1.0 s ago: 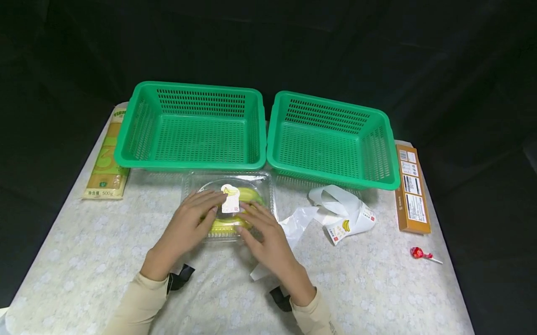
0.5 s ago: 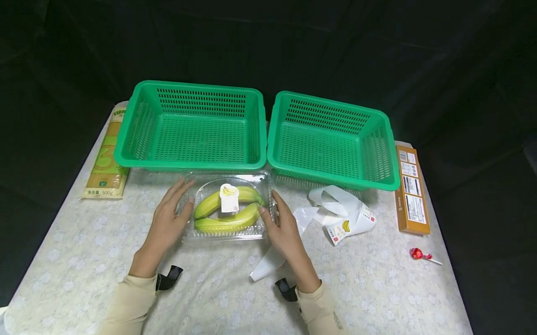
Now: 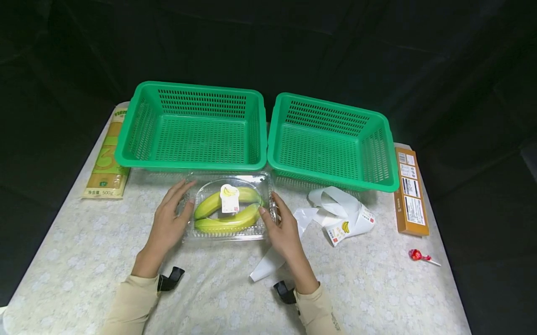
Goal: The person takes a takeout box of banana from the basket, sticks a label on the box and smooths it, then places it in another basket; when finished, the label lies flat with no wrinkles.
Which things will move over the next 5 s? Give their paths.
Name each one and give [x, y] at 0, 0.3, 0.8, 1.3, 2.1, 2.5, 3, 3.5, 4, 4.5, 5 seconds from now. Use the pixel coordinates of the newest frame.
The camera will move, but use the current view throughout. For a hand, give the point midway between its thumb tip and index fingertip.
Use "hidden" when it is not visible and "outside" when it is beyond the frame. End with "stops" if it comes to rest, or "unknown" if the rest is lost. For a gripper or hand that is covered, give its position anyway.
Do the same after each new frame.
clear plastic box of bananas: [228, 207] [228, 207] [229, 208] [233, 209] [234, 210] [237, 210] [237, 210] [238, 207] [239, 200] [240, 191] [237, 188]
right hand: [277, 197] [277, 197] [278, 200] [281, 201] [284, 203] [287, 203] [288, 204] [291, 201] [291, 197] [297, 190] [293, 188]

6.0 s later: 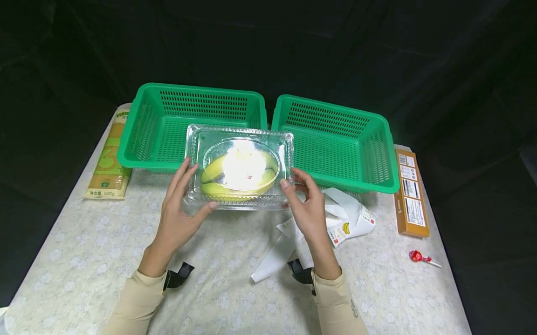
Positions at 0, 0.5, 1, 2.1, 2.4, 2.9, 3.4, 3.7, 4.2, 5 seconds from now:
clear plastic box of bananas: [240, 167] [245, 163] [252, 159] [268, 149] [265, 147] [269, 147] [276, 145] [276, 146] [283, 146] [288, 146]
left hand: [220, 184] [222, 176] [232, 173] [244, 161] [239, 161] [241, 159] [246, 156] [247, 156] [254, 156] [259, 157]
right hand: [295, 175] [302, 172] [308, 170] [323, 161] [321, 159] [323, 160] [330, 161] [330, 161] [337, 162] [342, 163]

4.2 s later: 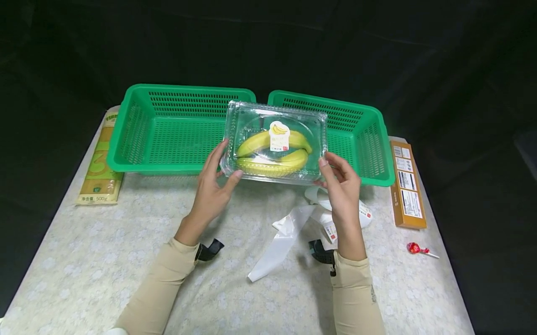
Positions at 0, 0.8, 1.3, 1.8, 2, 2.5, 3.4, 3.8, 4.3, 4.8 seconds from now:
clear plastic box of bananas: [275, 143] [280, 143] [281, 142] [285, 141] [286, 142] [293, 136] [314, 135] [313, 138] [312, 143] [311, 146]
left hand: [246, 155] [251, 155] [253, 155] [257, 153] [257, 154] [264, 148] [286, 143] [288, 147] [288, 150] [290, 154]
right hand: [330, 157] [335, 158] [336, 159] [339, 159] [340, 159] [348, 156] [365, 150] [362, 153] [361, 152] [355, 152]

